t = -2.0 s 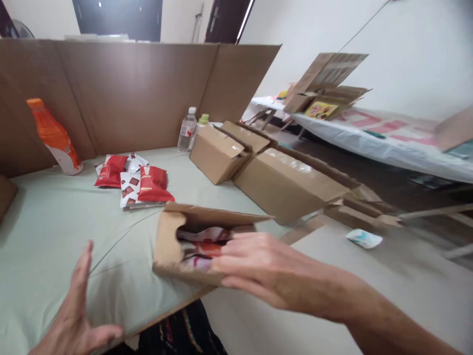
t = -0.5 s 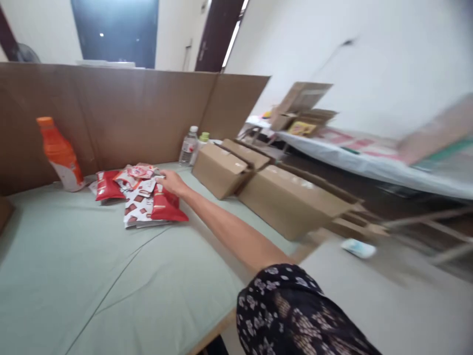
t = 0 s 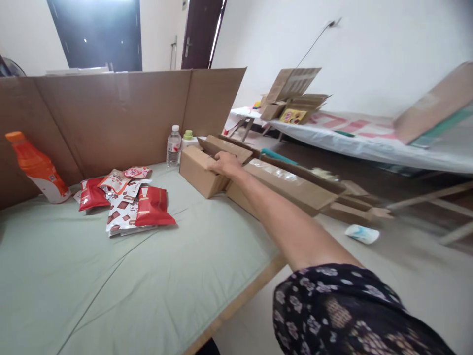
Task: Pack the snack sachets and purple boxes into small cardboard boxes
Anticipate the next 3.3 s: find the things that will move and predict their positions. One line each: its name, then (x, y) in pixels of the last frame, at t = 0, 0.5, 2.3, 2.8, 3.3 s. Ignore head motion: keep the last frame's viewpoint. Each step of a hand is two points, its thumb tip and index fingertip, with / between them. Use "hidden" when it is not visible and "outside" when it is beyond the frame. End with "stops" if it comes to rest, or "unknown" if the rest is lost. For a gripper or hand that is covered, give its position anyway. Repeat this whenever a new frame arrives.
small cardboard box with torn edges: (202, 171) (219, 236) hidden outside outside
small cardboard box with notched flap: (233, 149) (233, 149) (233, 149) (212, 163) (208, 173)
right hand: (205, 166)/(212, 164) (246, 246)/(253, 252) (125, 185)/(131, 184) (229, 156)/(239, 146) (224, 164)/(225, 168)

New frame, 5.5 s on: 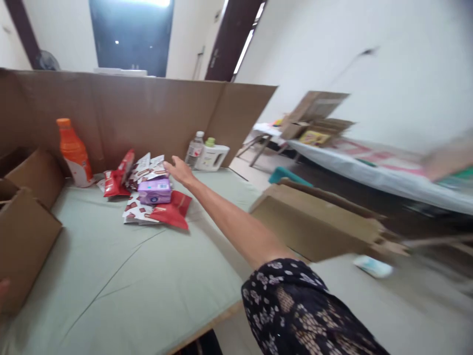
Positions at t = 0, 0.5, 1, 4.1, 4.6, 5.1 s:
taped cardboard box: (318, 222) (312, 217) (260, 252) hidden hidden hidden
purple tissue pack: (154, 191) (154, 191) (154, 191) (154, 191) (180, 199) (188, 242)
clear and red rice cracker bag: hidden hidden (259, 236) (124, 198) stops

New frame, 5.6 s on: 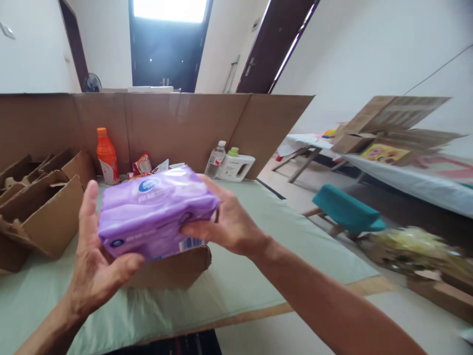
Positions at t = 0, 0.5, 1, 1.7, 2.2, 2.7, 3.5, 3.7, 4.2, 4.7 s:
taped cardboard box: (169, 268) (144, 254) (158, 249) (162, 247) (163, 245) (163, 243) (148, 259) (161, 255) (159, 255) (162, 253)
purple tissue pack: (157, 214) (179, 238) (127, 247) (142, 252) stops
purple tissue pack: (173, 182) (173, 182) (173, 182) (173, 182) (174, 183) (247, 183) (183, 258) (181, 227) (180, 240) (178, 253)
left hand: (135, 250)/(89, 183) (110, 272)/(126, 274) (112, 272)/(129, 274) (114, 272)/(131, 273) unknown
right hand: (188, 228)/(172, 172) (181, 250)/(173, 226) (134, 259)/(130, 239) (177, 188)/(173, 190) (171, 183)/(177, 166) (248, 189)/(237, 162) (226, 255)/(179, 267) (199, 246)/(178, 252) (192, 285)/(182, 286) (197, 255)/(186, 262)

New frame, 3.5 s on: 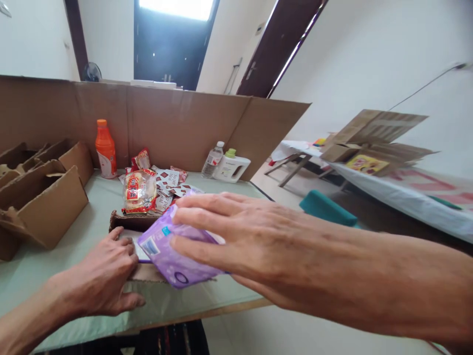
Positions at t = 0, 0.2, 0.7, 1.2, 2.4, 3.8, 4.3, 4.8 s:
taped cardboard box: (144, 251) (157, 248) (155, 248) (159, 245) (160, 251) (192, 260) (278, 195) (269, 182)
purple tissue pack: (181, 248) (179, 221) (177, 233) (174, 246) (176, 243) hidden hidden hidden
left hand: (141, 294)/(138, 273) (133, 293)/(127, 276) (132, 287)/(129, 271) (127, 272)/(138, 257) (111, 271)/(121, 264) unknown
right hand: (222, 247)/(177, 257) (196, 238)/(175, 243) (187, 276)/(177, 277) (193, 248)/(181, 255) (214, 260)/(200, 237) (235, 291)/(217, 268) (289, 205)/(287, 197) (271, 187)/(270, 179)

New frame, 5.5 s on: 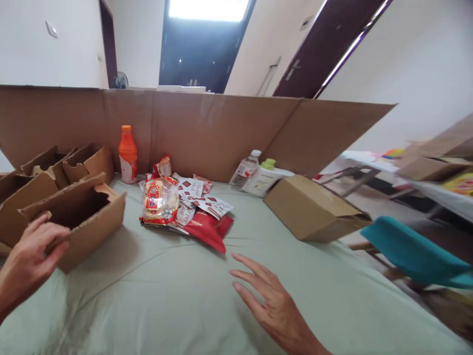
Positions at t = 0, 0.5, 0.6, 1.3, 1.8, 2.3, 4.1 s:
small cardboard box with notched flap: (78, 222) (131, 264) (130, 263) (130, 293) (133, 298) (143, 276) (350, 307)
clear and red rice cracker bag: (160, 201) (159, 198) (157, 198) (117, 249) (117, 247) (124, 275) hidden
left hand: (66, 237)/(70, 238) (81, 300)/(95, 289) (80, 306)/(95, 287) (78, 310)/(83, 309) (80, 301)/(84, 302) (93, 300)/(95, 304) (279, 271)/(296, 271)
right hand: (238, 282)/(228, 276) (167, 194)/(171, 200) (163, 192)/(168, 201) (165, 249)/(160, 259) (159, 251)/(161, 262) (145, 271)/(152, 278) (401, 354)/(383, 312)

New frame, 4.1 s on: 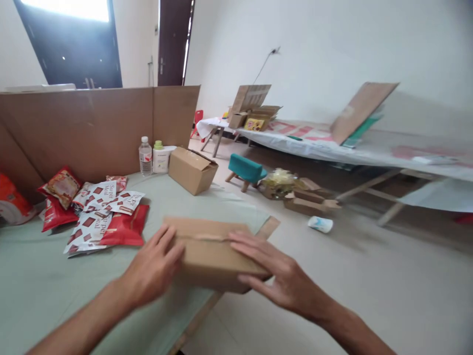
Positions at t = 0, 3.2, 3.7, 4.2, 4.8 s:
small cardboard box with notched flap: (211, 254) (233, 203) stops
red snack bag: (125, 227) (129, 245) (128, 246) (193, 298) outside
right hand: (238, 268)/(225, 244) (146, 262)/(130, 255) (152, 253)/(138, 245) (199, 294)/(193, 283) outside/(197, 354)

